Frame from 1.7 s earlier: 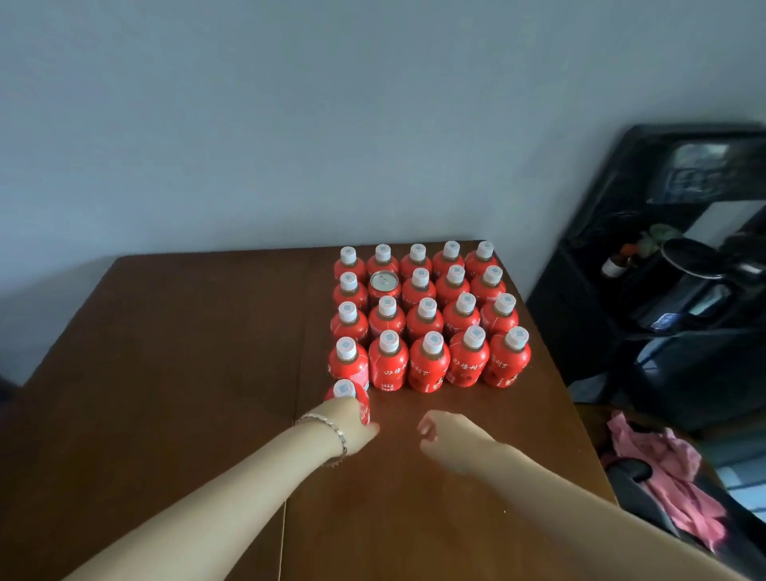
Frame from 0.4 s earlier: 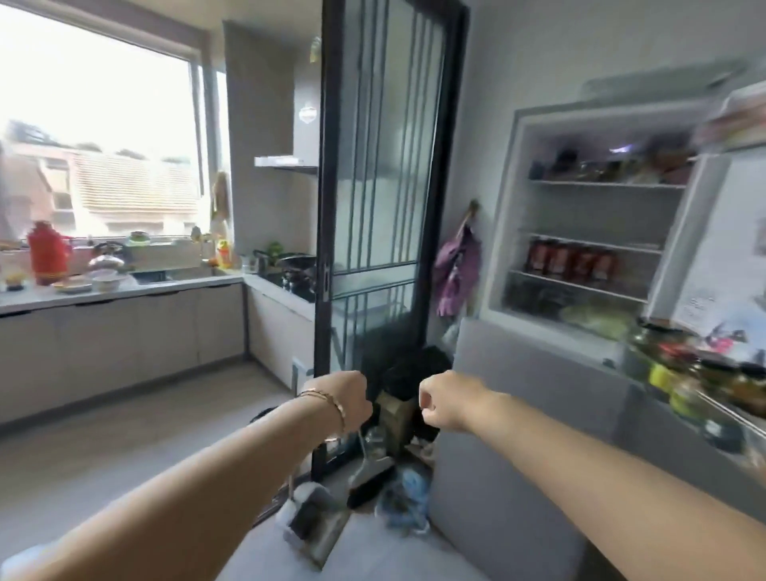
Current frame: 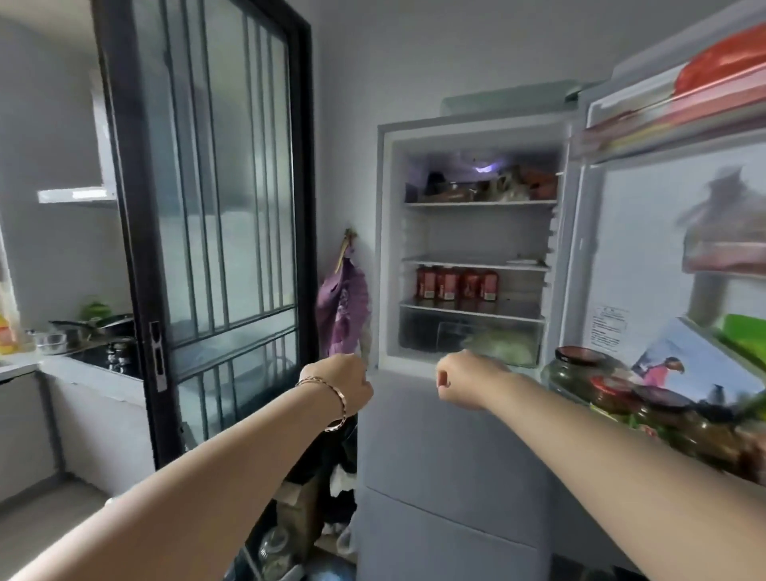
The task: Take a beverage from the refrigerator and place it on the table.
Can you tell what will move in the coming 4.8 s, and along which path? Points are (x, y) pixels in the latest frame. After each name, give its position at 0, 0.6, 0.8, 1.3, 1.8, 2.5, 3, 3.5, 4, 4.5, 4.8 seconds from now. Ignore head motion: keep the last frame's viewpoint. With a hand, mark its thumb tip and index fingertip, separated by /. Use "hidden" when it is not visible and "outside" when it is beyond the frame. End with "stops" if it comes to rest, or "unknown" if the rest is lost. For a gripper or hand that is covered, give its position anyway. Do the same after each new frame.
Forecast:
red juice bottle with white cap: (448, 284) (448, 284) (448, 284) (455, 278) (456, 286) (449, 286) (450, 284) (450, 284) (448, 287) (438, 281) (430, 283)
red juice bottle with white cap: (490, 286) (490, 286) (490, 286) (490, 286) (490, 286) (490, 286) (496, 281) (492, 294) (487, 291) (462, 285) (452, 280)
left hand: (363, 375)/(357, 382) (435, 298)/(434, 304) (436, 290)/(436, 295) (442, 294)/(440, 299) (440, 282)/(441, 278) (462, 267)/(454, 270) (460, 272)/(451, 271) (461, 268)/(452, 271) (464, 263)/(454, 273) (457, 277)/(456, 270) (450, 269)/(448, 272)
right hand: (444, 385)/(441, 391) (481, 309)/(483, 312) (474, 299)/(476, 301) (443, 286)/(468, 280) (443, 296)/(464, 284) (480, 288)/(482, 287) (480, 289)/(503, 286) (474, 291)/(496, 291) (471, 296)/(489, 280) (449, 295)/(466, 273) (440, 290)/(454, 268)

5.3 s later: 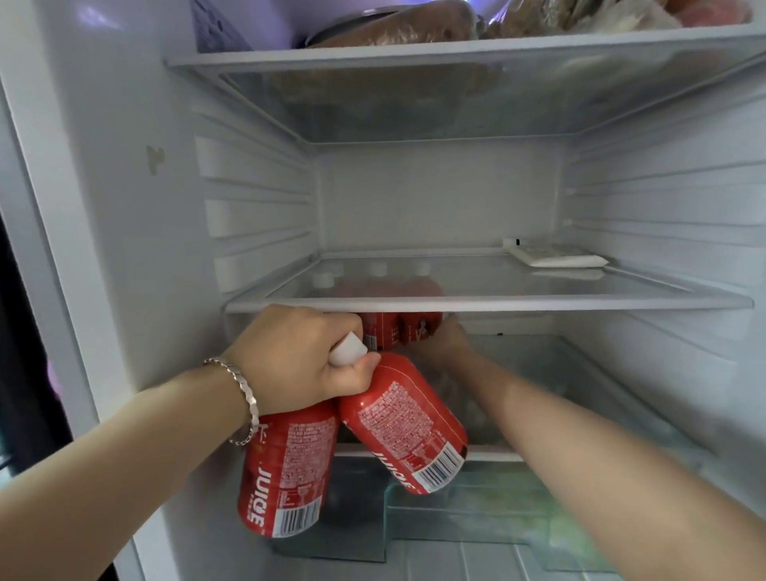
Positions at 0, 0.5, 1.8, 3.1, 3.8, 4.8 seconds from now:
red juice bottle with white cap: (290, 461) (285, 460) (255, 511) hidden hidden hidden
red juice bottle with white cap: (401, 419) (397, 419) (388, 481) hidden hidden hidden
red juice bottle with white cap: (420, 314) (421, 320) (525, 449) hidden hidden hidden
left hand: (375, 363)/(340, 365) (374, 360)/(341, 366) (400, 416)/(370, 392) unknown
right hand: (372, 344)/(420, 324) (390, 351)/(434, 329) (479, 353)/(509, 353) unknown

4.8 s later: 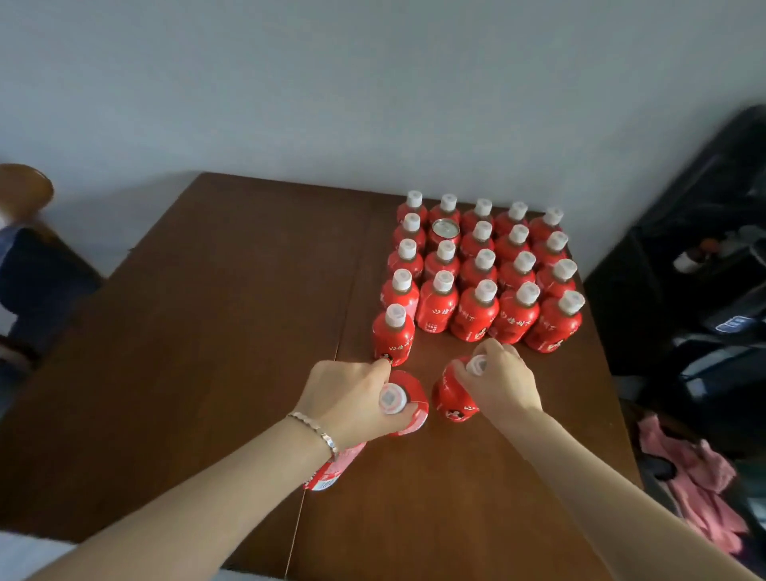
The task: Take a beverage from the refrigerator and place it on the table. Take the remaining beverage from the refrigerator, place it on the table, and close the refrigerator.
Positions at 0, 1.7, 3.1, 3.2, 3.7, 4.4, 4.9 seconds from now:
red juice bottle with white cap: (337, 455) (430, 321) (430, 321) (430, 321) (430, 321) hidden hidden
red juice bottle with white cap: (405, 403) (484, 324) (474, 324) (474, 324) (474, 324) hidden hidden
red juice bottle with white cap: (461, 389) (526, 338) (508, 334) (508, 334) (508, 334) hidden hidden
left hand: (427, 397)/(388, 378) (504, 338)/(493, 311) (417, 328)/(360, 322) (416, 337)/(358, 319) (477, 342)/(467, 344) unknown
right hand: (455, 358)/(472, 359) (494, 356)/(526, 335) (467, 385)/(478, 379) (471, 395)/(475, 395) (508, 414)/(526, 399) unknown

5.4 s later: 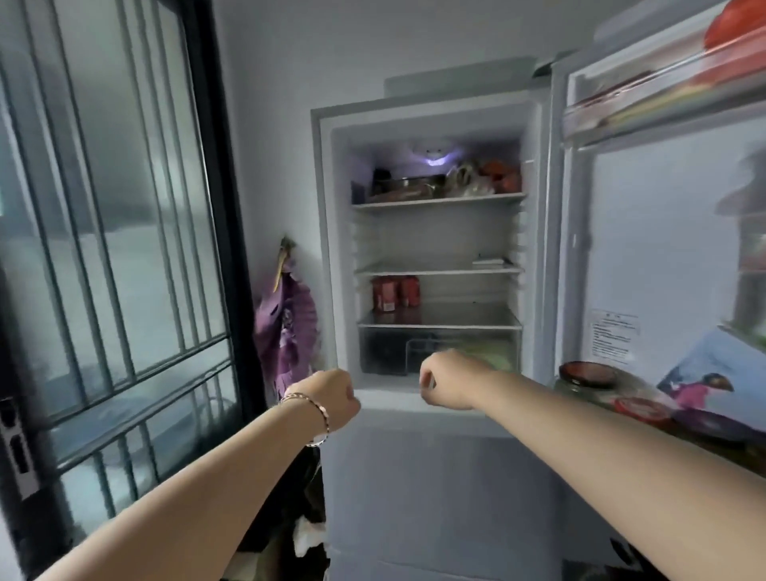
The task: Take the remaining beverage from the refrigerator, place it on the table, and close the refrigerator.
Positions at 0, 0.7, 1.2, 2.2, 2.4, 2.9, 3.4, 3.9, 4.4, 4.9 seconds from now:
red juice bottle with white cap: (385, 295) (385, 295) (396, 290) (394, 309) (394, 308) (392, 307) (393, 309) (392, 309) (377, 330) (367, 326)
red juice bottle with white cap: (409, 291) (409, 291) (409, 291) (409, 291) (420, 289) (419, 293) (428, 301) (424, 300) (407, 309) (399, 313)
left hand: (353, 394)/(351, 399) (397, 316)/(395, 316) (395, 316)/(392, 324) (398, 277)/(394, 282) (398, 279)/(395, 284) (396, 278)/(391, 284) (398, 279)/(395, 284) (413, 281)/(399, 286) (408, 296)/(393, 300) (405, 298)/(386, 300)
right hand: (425, 389)/(421, 390) (425, 308)/(425, 305) (386, 298)/(406, 292) (412, 309)/(410, 298) (405, 304)/(429, 299) (402, 303)/(424, 293) (414, 301)/(434, 287) (409, 313)/(425, 289) (397, 315)/(397, 301) (391, 297)/(404, 292)

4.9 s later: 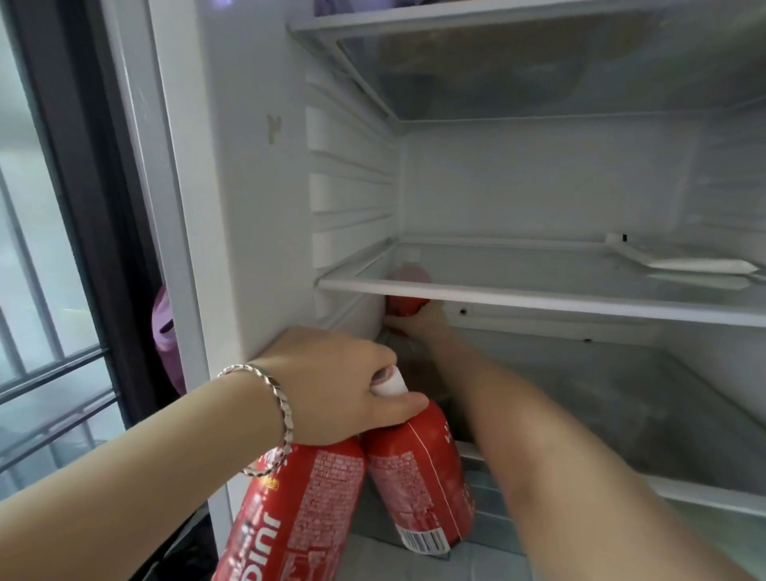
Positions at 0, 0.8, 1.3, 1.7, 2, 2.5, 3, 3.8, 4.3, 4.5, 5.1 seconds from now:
red juice bottle with white cap: (293, 509) (291, 539) (291, 538) outside hidden hidden hidden hidden hidden hidden hidden
red juice bottle with white cap: (418, 470) (419, 486) (416, 487) (440, 566) hidden hidden hidden hidden hidden hidden hidden
red juice bottle with white cap: (408, 295) (514, 394) (545, 436) outside hidden hidden hidden hidden hidden hidden hidden
left hand: (440, 398)/(371, 395) (438, 418)/(381, 411) (439, 418)/(389, 408) (461, 496)/(404, 463) outside unknown
right hand: (385, 324)/(415, 307) (459, 413)/(511, 351) (517, 370)/(545, 378) (545, 446)/(596, 461) outside unknown

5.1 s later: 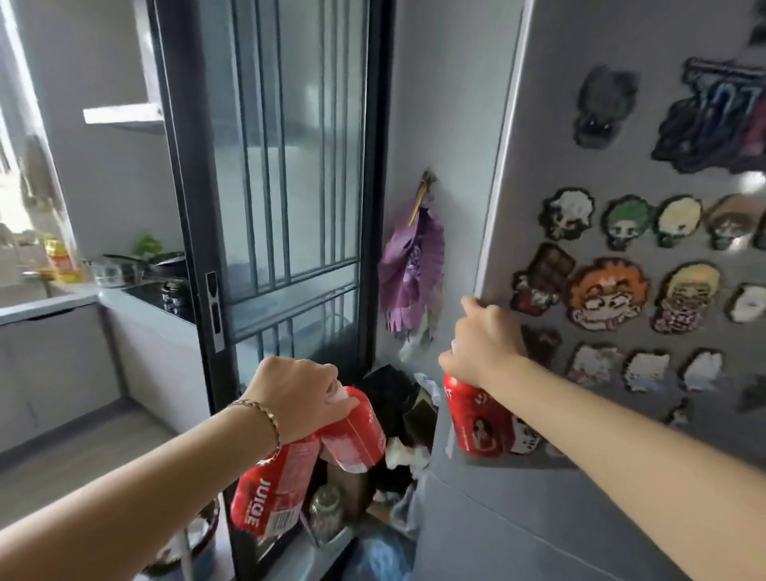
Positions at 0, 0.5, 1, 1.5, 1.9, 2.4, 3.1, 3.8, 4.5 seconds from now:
red juice bottle with white cap: (275, 479) (333, 356) (353, 327) (331, 356) (305, 504) hidden hidden hidden hidden
red juice bottle with white cap: (352, 429) (375, 330) (391, 310) (372, 333) (332, 428) hidden hidden hidden hidden
red juice bottle with white cap: (476, 410) (450, 315) (449, 312) (409, 331) (367, 389) hidden hidden hidden hidden
gray refrigerator door with magnets: (634, 246) (517, 223) (518, 225) (514, 231) hidden hidden hidden hidden hidden
left hand: (366, 391)/(330, 385) (376, 306)/(351, 311) (393, 292)/(371, 293) (375, 309)/(349, 312) (321, 397)/(285, 417) unknown
right hand: (444, 340)/(460, 330) (432, 275)/(439, 268) (434, 272)/(444, 267) (394, 294)/(403, 296) (329, 354)/(332, 348) unknown

